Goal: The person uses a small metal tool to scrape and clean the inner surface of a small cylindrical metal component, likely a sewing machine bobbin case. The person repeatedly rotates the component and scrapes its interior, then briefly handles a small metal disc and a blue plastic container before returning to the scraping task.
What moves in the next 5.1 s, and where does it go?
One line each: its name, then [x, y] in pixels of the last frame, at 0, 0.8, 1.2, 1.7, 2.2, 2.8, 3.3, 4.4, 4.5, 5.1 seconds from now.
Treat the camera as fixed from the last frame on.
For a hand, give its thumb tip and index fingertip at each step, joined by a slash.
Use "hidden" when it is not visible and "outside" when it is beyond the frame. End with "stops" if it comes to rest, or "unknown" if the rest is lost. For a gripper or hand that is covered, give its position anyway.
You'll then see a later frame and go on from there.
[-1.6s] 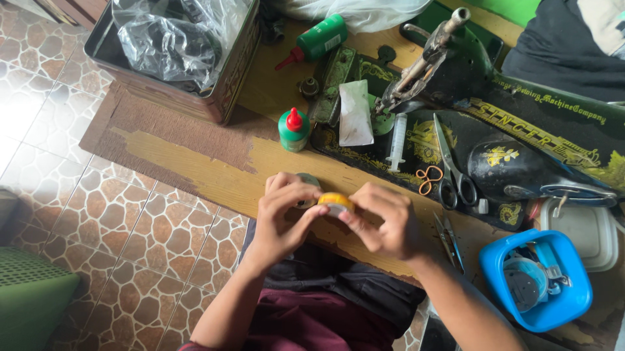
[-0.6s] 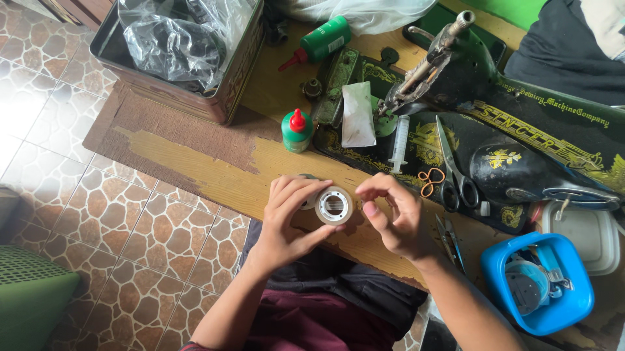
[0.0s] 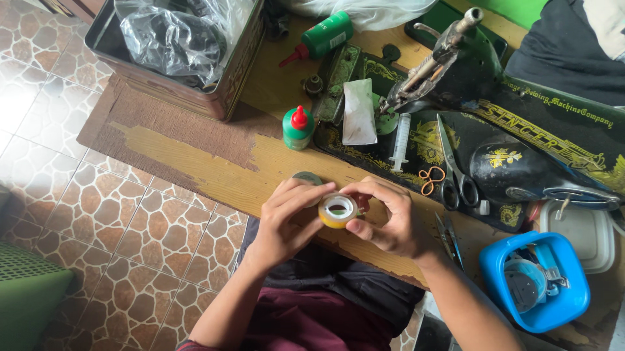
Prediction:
roll of yellowish clear tape: [338, 210] [341, 207] [340, 215] [344, 211] [357, 213] [363, 205] [355, 197] [345, 194] [343, 194] [343, 201]
small elongated metal sewing machine part: hidden hidden hidden hidden [353, 214] [360, 203] [355, 205] [340, 202] [340, 201] [339, 206]
left hand: [328, 221]/[330, 183] [332, 218]/[326, 192] [330, 221]/[315, 209] [333, 220]/[325, 201] [341, 230]/[345, 193] [346, 232]/[347, 187] [338, 213]/[333, 182] [321, 208]/[317, 201] [319, 209]/[316, 202] [336, 213]/[325, 187]
right hand: [349, 228]/[345, 196] [346, 216]/[351, 206] [342, 223]/[355, 215] [346, 220]/[355, 216] [355, 220]/[365, 219] [364, 208]/[365, 207] [363, 207]/[359, 212] [359, 203]/[355, 183] [360, 201]/[360, 180] [350, 215]/[359, 204]

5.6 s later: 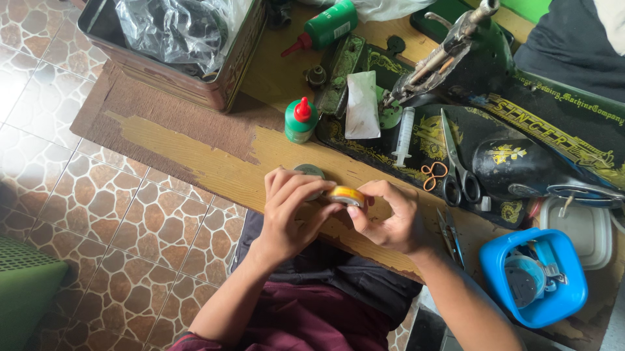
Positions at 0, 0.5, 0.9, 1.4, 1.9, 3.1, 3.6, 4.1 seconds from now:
roll of yellowish clear tape: [346, 197] [357, 190] [359, 189] [363, 188] [353, 202] [348, 196] [356, 200] [354, 195]
small elongated metal sewing machine part: [340, 201] [352, 191] [354, 193] [355, 194] [354, 198] [346, 195] [341, 205] hidden
left hand: [340, 207]/[327, 182] [337, 203]/[335, 178] [340, 204]/[334, 191] [339, 211]/[330, 185] [342, 214]/[338, 198] [326, 205]/[323, 195] [333, 215]/[327, 191] [338, 216]/[332, 194]
right hand: [351, 209]/[360, 197] [373, 189]/[367, 184] [380, 182]/[368, 180] [382, 180]/[369, 182] [370, 191]/[361, 201] [363, 198]/[357, 203] [364, 196]/[368, 206] [362, 198]/[350, 196]

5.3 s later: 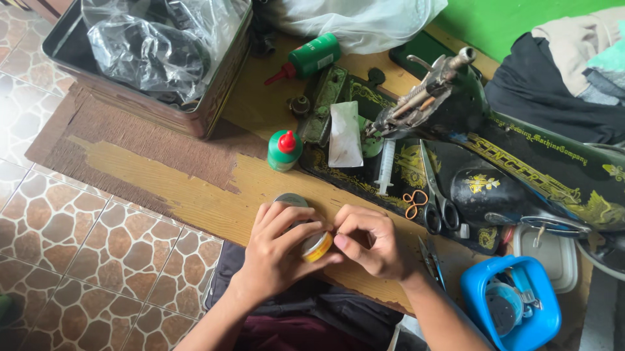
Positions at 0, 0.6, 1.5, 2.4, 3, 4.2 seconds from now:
roll of yellowish clear tape: [316, 246] [320, 250] [328, 209] [326, 215] [326, 215] [328, 228]
left hand: [337, 258]/[321, 225] [341, 274]/[324, 225] [326, 229]/[319, 191] [328, 234]/[318, 195] [328, 233]/[320, 198] [324, 241]/[319, 221]
right hand: [338, 240]/[343, 242] [341, 237]/[337, 226] [343, 222]/[346, 211] [341, 233]/[341, 229] [340, 230]/[343, 226] [334, 237]/[341, 227]

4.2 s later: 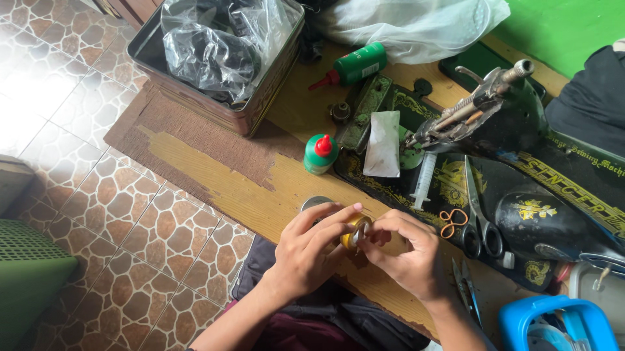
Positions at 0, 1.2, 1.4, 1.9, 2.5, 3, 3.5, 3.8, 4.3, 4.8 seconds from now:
roll of yellowish clear tape: [355, 232] [362, 235] [356, 223] [365, 230] [370, 235] [373, 222] [369, 221] [372, 225] [374, 229] [372, 222]
small elongated metal sewing machine part: [357, 237] [368, 236] [367, 236] [365, 235] [364, 242] [367, 221] [363, 219] [370, 222] [371, 227] [368, 221]
left hand: [351, 245]/[347, 223] [358, 242]/[369, 216] [357, 239]/[354, 204] [363, 247]/[358, 196] [371, 255]/[365, 198] [363, 240]/[361, 213] [350, 235]/[362, 210] [349, 236]/[365, 215] [354, 241]/[364, 219] [350, 238]/[358, 220]
right hand: [361, 242]/[369, 233] [367, 238]/[374, 227] [371, 233]/[382, 211] [376, 234]/[369, 214] [378, 250]/[372, 224] [370, 249]/[382, 204] [358, 241]/[368, 199] [361, 239]/[368, 194] [364, 245]/[365, 201] [361, 239]/[368, 193]

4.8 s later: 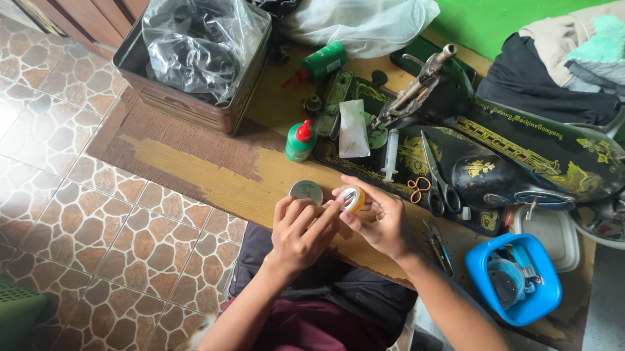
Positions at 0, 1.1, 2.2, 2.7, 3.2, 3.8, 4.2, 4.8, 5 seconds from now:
roll of yellowish clear tape: [352, 200] [356, 208] [351, 229] [361, 227] [375, 241] [380, 240] [368, 206] [346, 195] [346, 194]
small elongated metal sewing machine part: [348, 199] [348, 209] [341, 227] [332, 223] [336, 229] [335, 236] [337, 231] [337, 224] [335, 221]
left hand: [334, 217]/[340, 198] [339, 220]/[342, 205] [340, 241]/[335, 228] [335, 233]/[328, 225] [337, 240]/[334, 217] [339, 244]/[332, 230] [337, 242]/[335, 223] [337, 233]/[334, 218] [336, 230]/[332, 217]
right hand: [344, 215]/[345, 176] [345, 231]/[349, 188] [343, 252]/[340, 210] [362, 251]/[350, 205] [394, 255]/[356, 226] [400, 255]/[357, 225] [359, 223]/[365, 183] [341, 211]/[341, 191] [342, 212]/[341, 193]

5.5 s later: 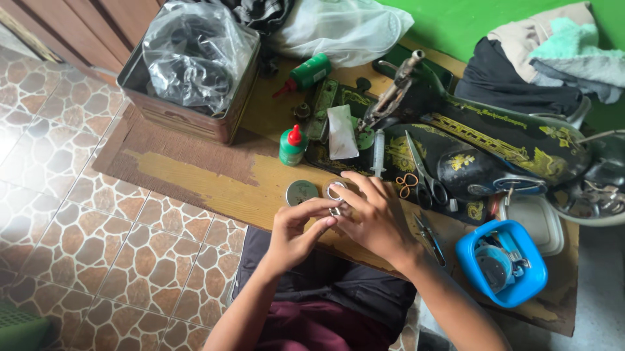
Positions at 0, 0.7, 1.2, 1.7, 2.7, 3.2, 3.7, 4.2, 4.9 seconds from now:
small elongated metal sewing machine part: [336, 211] [439, 240] [503, 254] [495, 257] hidden hidden hidden hidden hidden
round grey metal disc: [302, 194] [302, 194] [302, 194] [302, 194] [302, 194] [302, 194] [302, 194] [300, 199] [337, 203]
left hand: [334, 220]/[339, 204] [441, 243]/[450, 236] [483, 264]/[496, 252] [481, 271]/[500, 252] [466, 271]/[484, 256] [391, 242]/[402, 234] [310, 217]/[293, 191] [308, 218]/[292, 189] [341, 223]/[322, 187]
right hand: [334, 217]/[335, 185] [444, 251]/[450, 240] [511, 265]/[523, 260] [502, 262]/[512, 258] [489, 263]/[496, 259] [461, 251]/[472, 250] [345, 231]/[349, 228] [320, 203]/[323, 200] [357, 214]/[358, 191]

